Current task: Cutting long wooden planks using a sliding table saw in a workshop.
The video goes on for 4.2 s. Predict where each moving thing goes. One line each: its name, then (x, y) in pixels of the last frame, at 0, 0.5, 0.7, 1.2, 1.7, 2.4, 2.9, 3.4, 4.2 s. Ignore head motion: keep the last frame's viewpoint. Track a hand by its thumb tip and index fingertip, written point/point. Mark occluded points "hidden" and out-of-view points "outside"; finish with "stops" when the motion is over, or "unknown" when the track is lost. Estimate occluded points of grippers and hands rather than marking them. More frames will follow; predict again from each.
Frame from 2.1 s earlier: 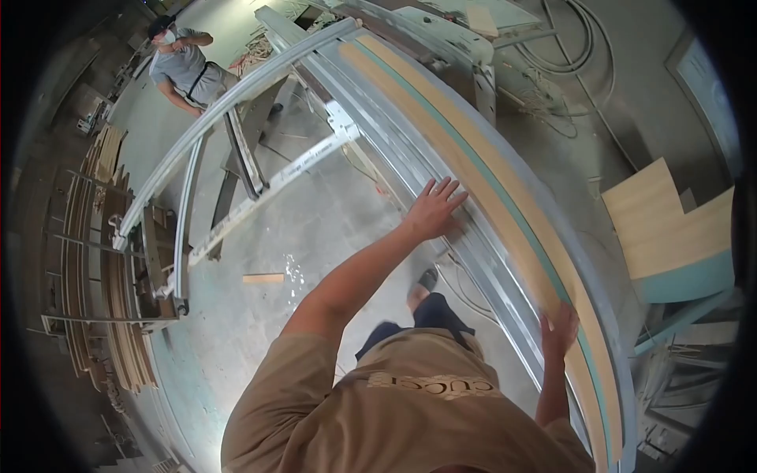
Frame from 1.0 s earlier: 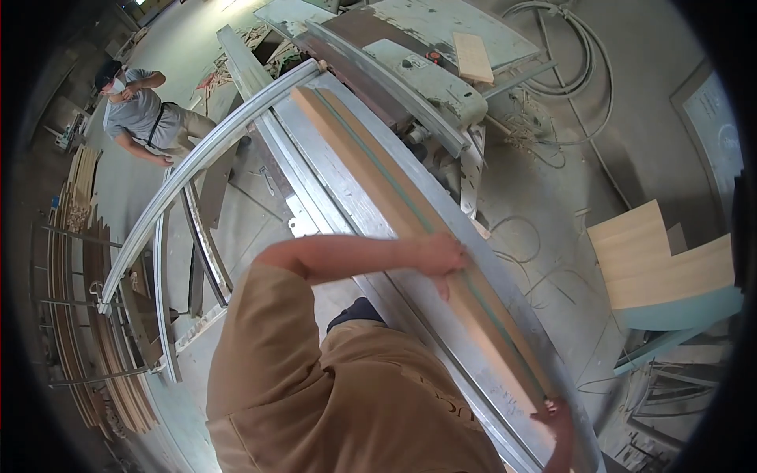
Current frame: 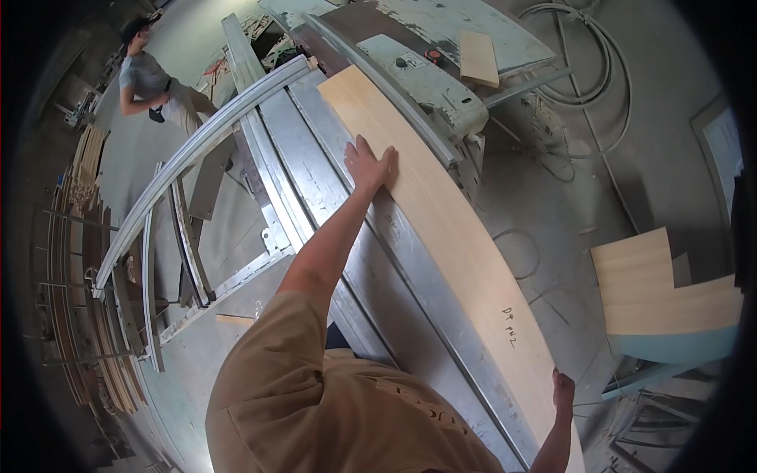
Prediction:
long notched wooden plank with teal stripe: (464, 248) (465, 247) (466, 248) (462, 237) (447, 210) (435, 193) (430, 184) (422, 178) (423, 187)
metal sliding saw table: (390, 278) (390, 278) (390, 278) (390, 278) (390, 278) (390, 278) (390, 278) (390, 278) (364, 260)
left hand: (393, 150)/(357, 136) (392, 134)/(357, 124) (393, 134)/(357, 124) (391, 131)/(357, 121) (401, 128)/(370, 112) (395, 115)/(368, 98) (389, 109)/(362, 92) unknown
right hand: (555, 372)/(557, 384) (556, 367)/(562, 382) (558, 367)/(564, 381) (550, 357)/(559, 352) (431, 244)/(439, 217) (420, 239)/(430, 214) (414, 229)/(421, 201) (401, 212)/(408, 183) (439, 277)/(453, 248)

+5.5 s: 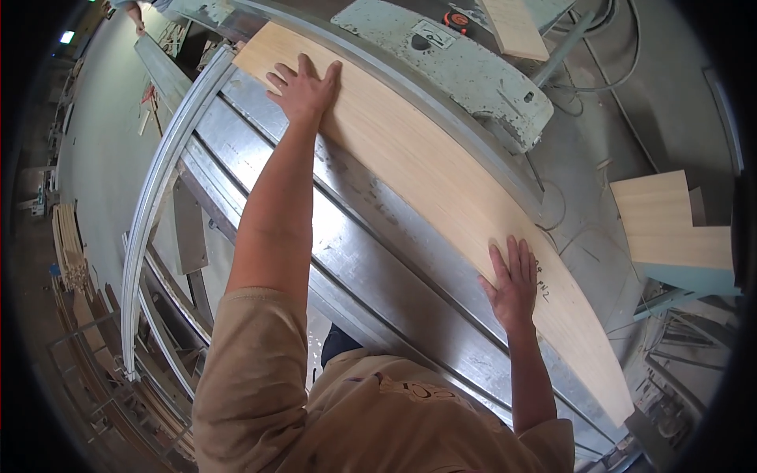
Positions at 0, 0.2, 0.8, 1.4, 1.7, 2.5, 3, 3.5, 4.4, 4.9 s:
long notched wooden plank with teal stripe: (461, 195) (473, 206) (501, 228) (513, 246) (514, 247) (527, 265) (539, 281) (555, 295) (567, 320) (577, 331)
metal sliding saw table: (378, 254) (395, 258) (417, 290) (456, 334) (463, 338) (485, 358) (498, 366) (515, 383) (533, 405) (548, 402)
left hand: (339, 65)/(300, 54) (340, 63)/(302, 52) (351, 75)/(321, 63) (472, 173)/(440, 143) (468, 170)/(436, 144) (458, 163)/(427, 137) (456, 157)/(423, 132) (549, 270)/(534, 247) (556, 270)/(543, 250) (552, 262)/(537, 241)

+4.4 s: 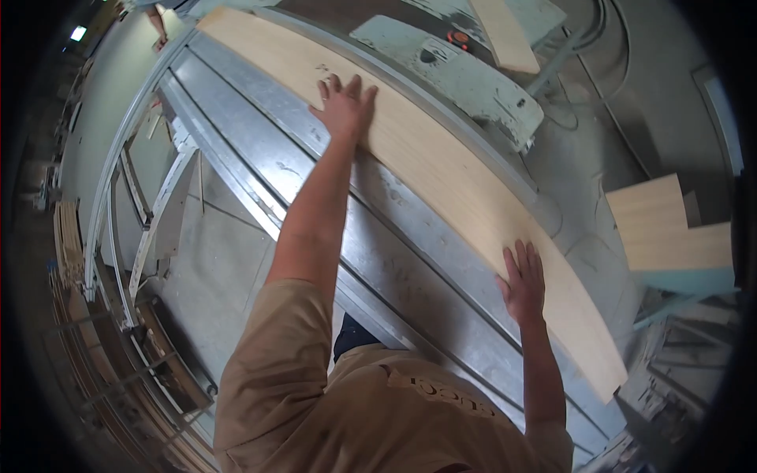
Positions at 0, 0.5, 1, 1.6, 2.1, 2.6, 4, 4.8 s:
long notched wooden plank with teal stripe: (416, 148) (446, 172) (488, 209) (482, 212) (490, 225) (508, 240) (567, 319) (577, 329)
metal sliding saw table: (361, 236) (390, 251) (433, 292) (429, 298) (444, 314) (462, 327) (524, 381) (534, 387)
left hand: (379, 91)/(362, 78) (376, 87)/(356, 73) (468, 174)/(444, 149) (495, 198)/(474, 176) (489, 193)/(469, 173) (484, 186)/(462, 165) (561, 289)/(550, 272) (554, 277)/(540, 257)
right hand: (500, 280)/(510, 249) (497, 280)/(506, 252) (492, 274)/(504, 246) (518, 303)/(531, 278) (557, 352)/(567, 335) (556, 351)/(567, 335) (572, 373)/(587, 359) (580, 382)/(593, 372)

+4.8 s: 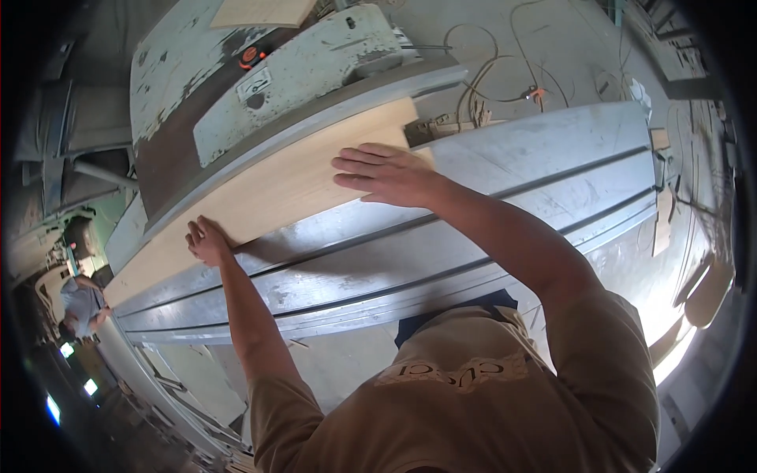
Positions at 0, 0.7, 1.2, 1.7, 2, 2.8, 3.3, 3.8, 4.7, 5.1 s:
long notched wooden plank with teal stripe: (254, 199) (241, 197) (236, 205) (234, 209) stops
metal sliding saw table: (331, 266) (361, 260) (362, 259) (365, 264) (364, 262) (370, 263) (372, 263) (373, 265) (376, 268) (379, 265)
left hand: (201, 216)/(192, 221) (246, 188)/(232, 197) (243, 191)/(226, 201) (240, 193)/(225, 201) (241, 192)/(226, 200) (240, 193)/(224, 200) stops
right hand: (365, 198)/(340, 177) (345, 185)/(343, 181) (342, 188)/(341, 184) (343, 188)/(342, 184) (340, 195)/(327, 184) (338, 198)/(322, 183) (338, 198)/(324, 184) (336, 199)/(323, 184) (335, 203)/(320, 186) (340, 192)/(336, 182)

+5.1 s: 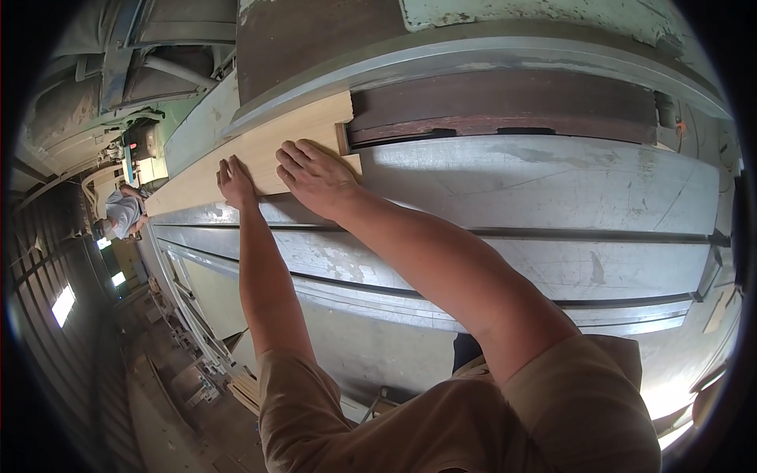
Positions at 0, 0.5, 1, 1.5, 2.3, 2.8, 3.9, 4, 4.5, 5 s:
long notched wooden plank with teal stripe: (234, 163) (218, 173) (212, 339) stops
metal sliding saw table: (343, 248) (350, 237) hidden outside outside outside hidden hidden outside (395, 452)
left hand: (232, 156)/(222, 159) (237, 159)/(229, 159) (370, 334)/(352, 335) (487, 387)/(472, 386) (516, 398)/(507, 395) (519, 404)/(515, 400) (545, 393)/(537, 392) (546, 395)/(540, 393) (560, 391)/(555, 388) (545, 403)/(541, 397)
right hand: (295, 178)/(295, 166) (293, 190)/(293, 181) (521, 359)/(510, 338) (590, 317)/(587, 297) (585, 314)/(588, 300) (584, 338)/(582, 325) (589, 345)/(585, 336) (587, 348)/(581, 338) (589, 343)/(581, 333) (571, 305)/(565, 298)

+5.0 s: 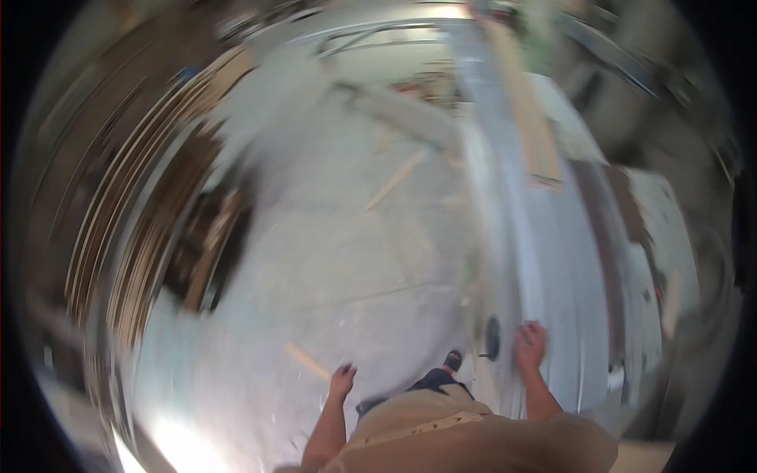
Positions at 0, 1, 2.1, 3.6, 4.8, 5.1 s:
wide wooden plank with teal stripe: hidden (156, 259) (156, 259) (142, 307) (140, 367) (140, 365)
metal sliding saw table: (520, 207) hidden (188, 260) (188, 260) hidden hidden
left hand: (356, 366)/(352, 363) (283, 450)/(291, 452) (144, 400)/(148, 401) (131, 347)/(136, 351) (136, 396)/(146, 402) (129, 330)/(137, 332)
right hand: (518, 335)/(525, 328) (297, 306)/(299, 304) (201, 362)/(210, 360) (139, 362)/(146, 369) (142, 404)/(149, 412) (135, 422)/(140, 428)

